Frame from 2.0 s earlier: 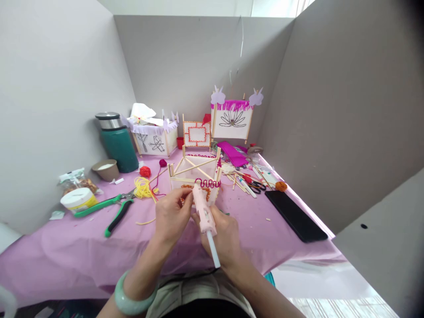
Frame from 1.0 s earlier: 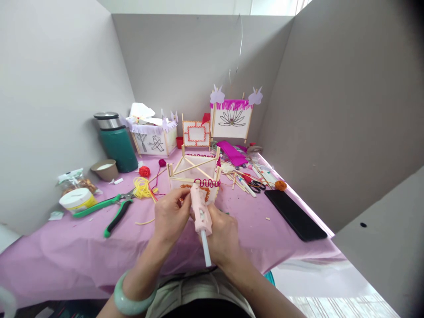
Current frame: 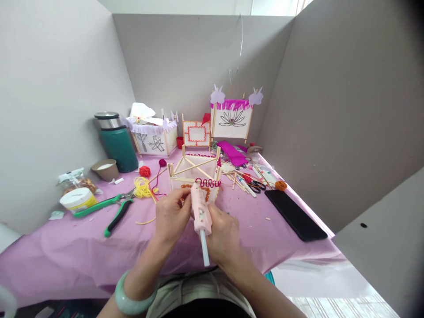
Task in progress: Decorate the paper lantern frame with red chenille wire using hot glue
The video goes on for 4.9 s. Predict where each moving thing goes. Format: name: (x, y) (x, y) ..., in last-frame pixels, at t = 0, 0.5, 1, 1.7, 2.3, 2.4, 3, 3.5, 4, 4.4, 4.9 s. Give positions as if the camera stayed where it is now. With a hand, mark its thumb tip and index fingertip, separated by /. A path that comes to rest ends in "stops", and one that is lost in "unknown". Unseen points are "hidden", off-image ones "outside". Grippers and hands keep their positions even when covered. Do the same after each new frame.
dark red yarn: (196, 181) (198, 182) (197, 182) (189, 194) (189, 194) (188, 193) (194, 179) stops
left hand: (191, 195)/(195, 193) (192, 194)/(196, 192) (192, 194)/(195, 191) (189, 201)/(188, 205) (189, 200)/(189, 204) (187, 196)/(188, 200) (191, 173)/(194, 173) (192, 176)/(194, 178) stops

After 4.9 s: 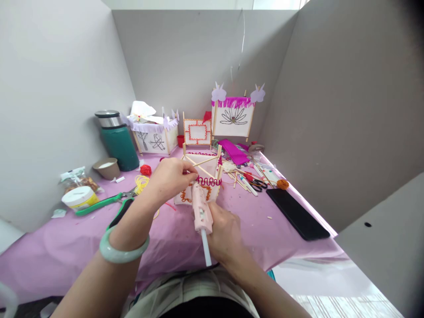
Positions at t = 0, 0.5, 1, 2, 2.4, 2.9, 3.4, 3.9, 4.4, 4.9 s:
dark red yarn: (198, 179) (198, 179) (194, 175) (189, 185) (189, 177) (190, 177) (190, 177) (190, 177) (192, 180) (194, 180)
left hand: (194, 176)/(197, 177) (194, 176)/(196, 177) (194, 176)/(194, 173) (187, 191)/(184, 190) (185, 179)/(184, 183) (185, 179)/(184, 182) (185, 179)/(185, 183) (185, 180)/(184, 185) (189, 186)/(191, 186) (191, 185)/(193, 185)

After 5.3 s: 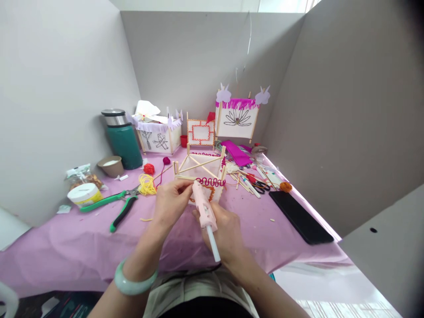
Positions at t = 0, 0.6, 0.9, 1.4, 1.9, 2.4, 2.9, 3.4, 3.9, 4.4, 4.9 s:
pink hot glue gun: (204, 208) (207, 208) (205, 210) (206, 209) (205, 209) (206, 213) (200, 208) (202, 210) (203, 211) (218, 226) (249, 234)
dark red yarn: (197, 179) (199, 180) (199, 180) (190, 188) (193, 178) (197, 178) (199, 178) (198, 179) (196, 179) (190, 179) (190, 193)
left hand: (194, 185)/(198, 183) (196, 187)/(200, 184) (198, 187)/(200, 185) (188, 194)/(186, 197) (190, 174)/(192, 174) (196, 172)/(198, 174) (196, 174)/(197, 177) (195, 175)/(196, 178) (195, 175)/(196, 177) (193, 180)/(191, 169) (175, 177)/(179, 178)
right hand: (197, 213)/(202, 216) (201, 214)/(206, 216) (201, 214)/(205, 217) (200, 215)/(205, 218) (200, 215)/(204, 219) (203, 219)/(206, 221) (200, 217)/(202, 217) (202, 218)/(205, 220) (201, 218)/(204, 219) (212, 229)/(216, 236) (235, 231)/(236, 237)

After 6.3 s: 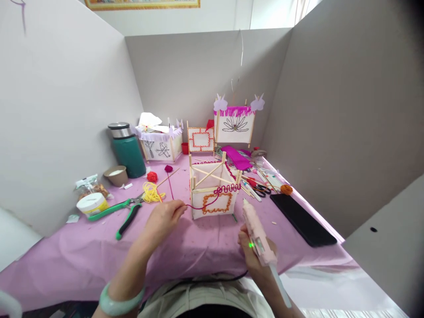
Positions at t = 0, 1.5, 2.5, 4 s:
pink hot glue gun: (258, 234) (239, 224) hidden (234, 215)
dark red yarn: (191, 207) (202, 194) (204, 191) (207, 197)
left hand: (186, 207)/(186, 216) (202, 199)/(204, 204) (202, 198)/(205, 207) (204, 206)/(207, 206)
right hand: (241, 231)/(241, 231) (224, 227)/(226, 237) unknown

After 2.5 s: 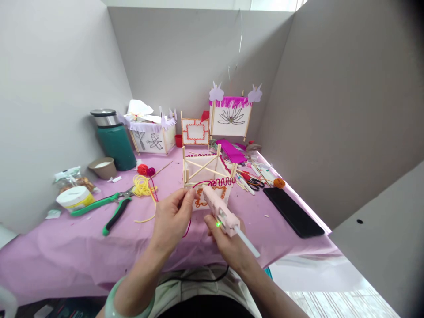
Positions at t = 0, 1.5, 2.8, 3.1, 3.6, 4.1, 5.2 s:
pink hot glue gun: hidden (228, 209) (234, 208) (232, 210) (228, 207) (230, 207) (234, 203)
dark red yarn: (197, 185) (200, 191) (205, 188) (205, 188) (204, 188) (207, 187) (208, 187)
left hand: (195, 191)/(198, 201) (197, 200)/(200, 200) (206, 191)/(208, 198) (208, 192)/(209, 203) (208, 192)/(210, 206) (209, 191)/(211, 205) (210, 191)/(211, 201)

